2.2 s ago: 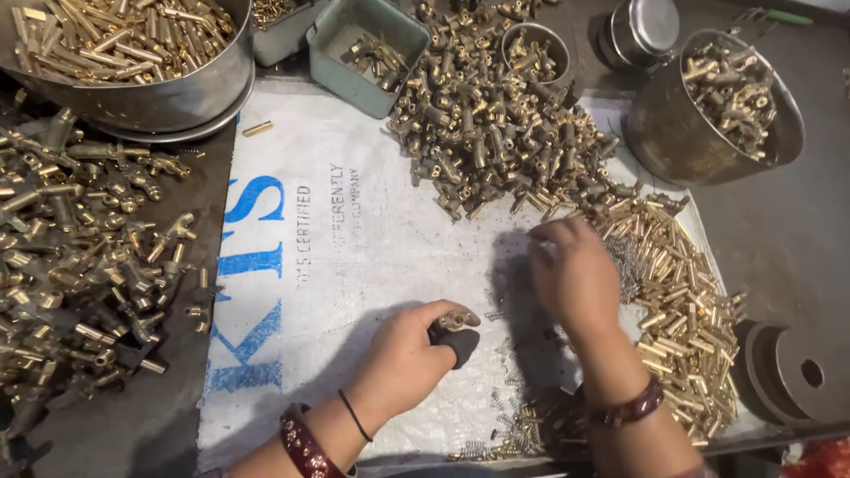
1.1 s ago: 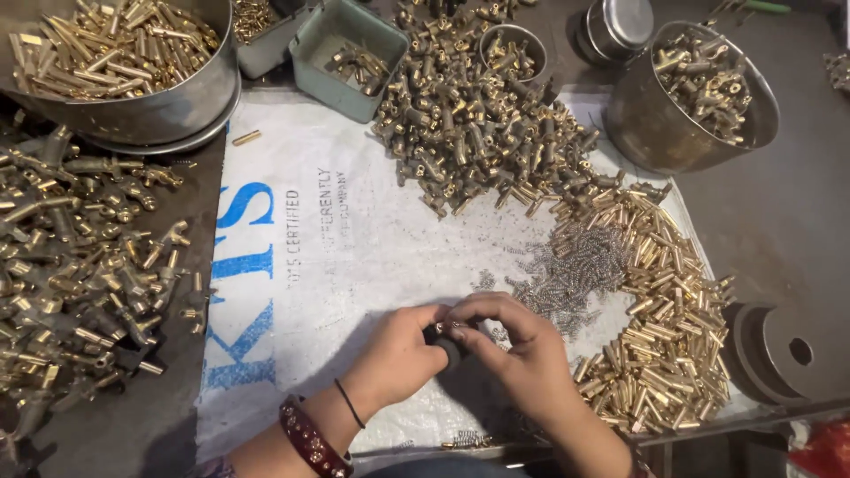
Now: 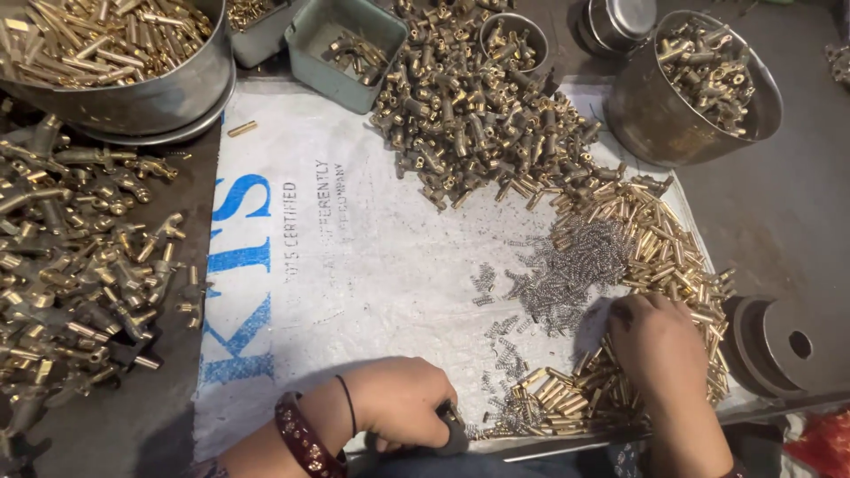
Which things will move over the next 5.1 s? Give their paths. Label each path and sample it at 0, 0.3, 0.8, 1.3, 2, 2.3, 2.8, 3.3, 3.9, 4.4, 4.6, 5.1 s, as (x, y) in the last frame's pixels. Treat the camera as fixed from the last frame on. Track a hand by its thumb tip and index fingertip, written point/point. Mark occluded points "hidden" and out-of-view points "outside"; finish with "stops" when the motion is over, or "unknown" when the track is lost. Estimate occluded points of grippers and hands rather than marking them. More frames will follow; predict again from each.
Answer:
bunch of brass valve bodies: (446, 412) (481, 392) (450, 321) (457, 327) (462, 333) (464, 345) (457, 375) (442, 345) (436, 340) (439, 348) (439, 357) (439, 342)
brass pin: hidden hidden hidden hidden (533, 306) (484, 329) hidden hidden hidden hidden hidden hidden
left hand: (439, 437)/(428, 440) (472, 418)/(489, 389) (467, 339)/(473, 337) (455, 357)/(481, 328) (464, 362)/(488, 338) (458, 373)/(479, 361) (472, 348)/(484, 365) (453, 313)/(464, 340) (437, 289)/(456, 346) (435, 320)/(448, 337) (446, 319)/(453, 339) (439, 313)/(462, 328)
right hand: (615, 317)/(624, 300) (617, 326)/(623, 305) (583, 302)/(591, 281) (495, 339)/(490, 316) (553, 313)/(543, 280) (504, 332)/(492, 309) (488, 366)/(487, 318) (589, 342)/(585, 325) (523, 328)/(524, 310) (471, 348)/(471, 332) (468, 358)/(476, 344) (548, 187)/(564, 148)

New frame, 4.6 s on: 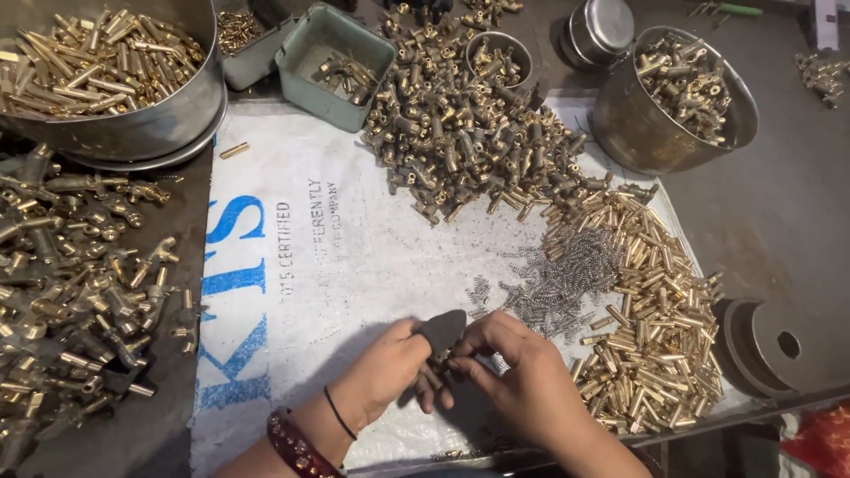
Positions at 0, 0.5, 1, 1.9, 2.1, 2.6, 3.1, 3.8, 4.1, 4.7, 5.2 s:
bunch of brass valve bodies: (433, 366) (432, 351) (429, 344) (439, 330) (439, 335) (443, 342) (442, 343) (437, 331) (439, 332) (450, 348) (451, 351)
left hand: (439, 328)/(447, 348) (432, 323)/(455, 337) (447, 351)/(460, 341) (451, 347)/(453, 325) (440, 360)/(446, 333) (449, 366)/(458, 353) (456, 364)/(468, 341) (451, 350)/(470, 331) (454, 351)/(470, 333) (446, 372)/(464, 353) (453, 373)/(469, 351)
right hand: (461, 366)/(469, 351) (536, 197)/(549, 158) (539, 177)/(544, 160) (516, 274)/(510, 255) (484, 332)/(478, 316) (464, 341)/(459, 324) (466, 334)/(475, 309) (611, 311)/(618, 301) (614, 315)/(619, 300) (486, 334)/(477, 328) (476, 337)/(483, 340)

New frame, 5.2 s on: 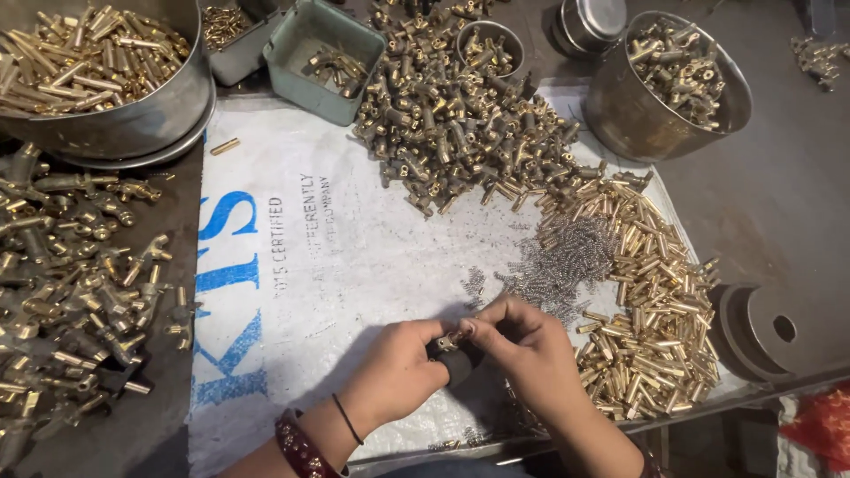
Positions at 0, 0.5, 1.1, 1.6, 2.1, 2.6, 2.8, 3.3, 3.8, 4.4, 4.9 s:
bunch of brass valve bodies: (446, 345) (448, 347) (420, 357) (421, 342) (419, 343) (413, 349) (414, 344) (408, 335) (412, 338) (399, 316) (417, 316)
left hand: (448, 366)/(464, 344) (467, 370)/(473, 365) (440, 319)/(451, 346) (426, 294)/(439, 350) (417, 292)/(434, 331) (418, 302)/(436, 330) (417, 298)/(436, 326) (417, 299)/(439, 302) (427, 306)/(442, 314) (428, 309)/(428, 290) (442, 324)/(451, 312)
right hand: (470, 330)/(477, 333) (471, 330)/(474, 332) (528, 315)/(525, 298) (505, 304)/(504, 293) (449, 346)/(439, 327) (434, 339)/(439, 326) (444, 315)/(447, 307) (472, 217)/(475, 190) (479, 205)/(487, 167) (465, 237)/(471, 224) (548, 234)/(546, 225)

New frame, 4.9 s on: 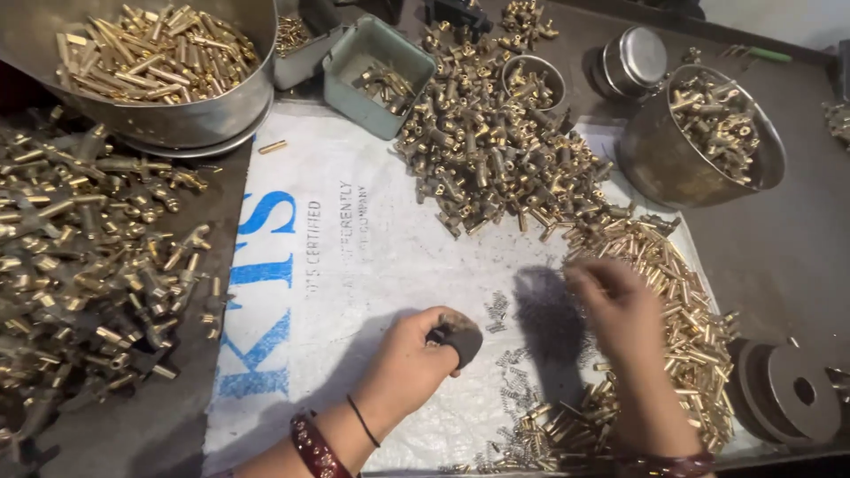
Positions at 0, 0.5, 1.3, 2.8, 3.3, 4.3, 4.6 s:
bunch of brass valve bodies: (445, 335) (448, 340) (461, 362) (462, 364) (450, 376) (436, 349) (438, 355)
left hand: (469, 345)/(477, 335) (472, 350)/(477, 340) (478, 382)/(487, 377) (482, 383)/(489, 364) (469, 352)/(483, 361) (437, 298)/(461, 343) (443, 301)/(464, 346)
right hand: (577, 270)/(576, 261) (527, 281)/(527, 267) (479, 351)/(492, 346) (494, 342)/(497, 340) (571, 285)/(568, 277) (513, 330)/(509, 311) (514, 315)/(518, 309)

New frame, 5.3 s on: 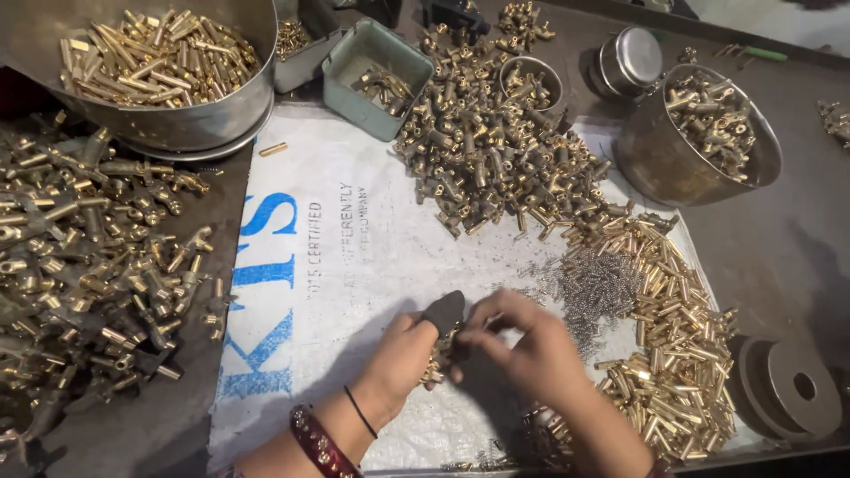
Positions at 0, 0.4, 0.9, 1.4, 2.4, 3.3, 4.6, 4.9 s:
bunch of brass valve bodies: (437, 358) (445, 359) (438, 315) (448, 326) (458, 333) (467, 348) (427, 358) (424, 343)
left hand: (447, 311)/(464, 338) (456, 331)/(472, 337) (467, 319)/(460, 310) (469, 339)/(478, 335) (478, 344)/(483, 333) (466, 372)/(478, 355) (449, 328)/(468, 335) (443, 292)/(453, 327)
right hand: (468, 339)/(473, 329) (538, 197)/(554, 179) (496, 266)/(499, 257) (522, 234)/(518, 223) (524, 218)/(537, 212) (503, 326)/(500, 303) (588, 443)/(576, 429) (517, 448)/(494, 440)

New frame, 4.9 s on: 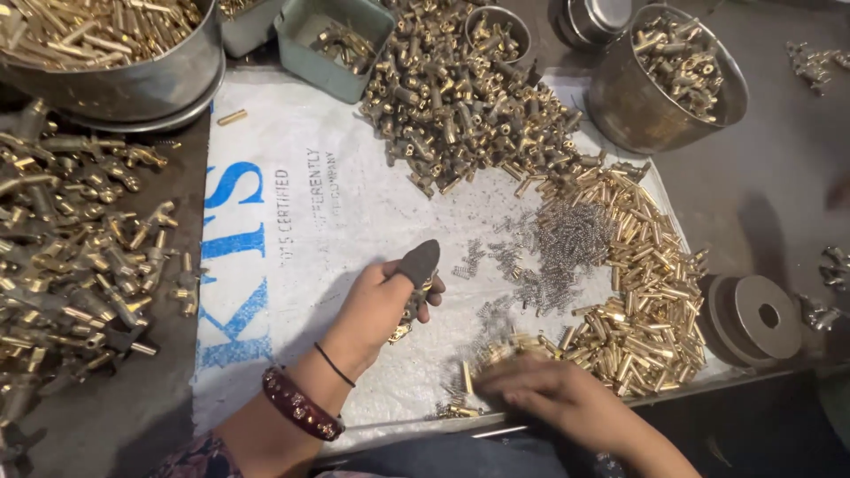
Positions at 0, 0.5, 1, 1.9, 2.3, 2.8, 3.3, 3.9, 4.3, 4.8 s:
bunch of brass valve bodies: (412, 308) (415, 301) (413, 297) (419, 302) (423, 310) (428, 322) (369, 251) outside hidden hidden
left hand: (428, 256)/(440, 290) (422, 259)/(440, 280) (411, 253)/(435, 279) (420, 257)/(443, 277) (420, 257)/(447, 284) (433, 271)/(451, 284) (355, 202)/(392, 228) (30, 217)/outside (394, 280)/(387, 230) (377, 284)/(384, 257)
right hand: (509, 400)/(487, 396) (533, 319)/(526, 304) (463, 315)/(464, 305) (470, 317)/(469, 304) (479, 296)/(482, 282) (456, 302)/(461, 285) (405, 365)/(398, 351) (508, 284)/(504, 265) (462, 183)/(464, 162) (420, 269)/(416, 255)

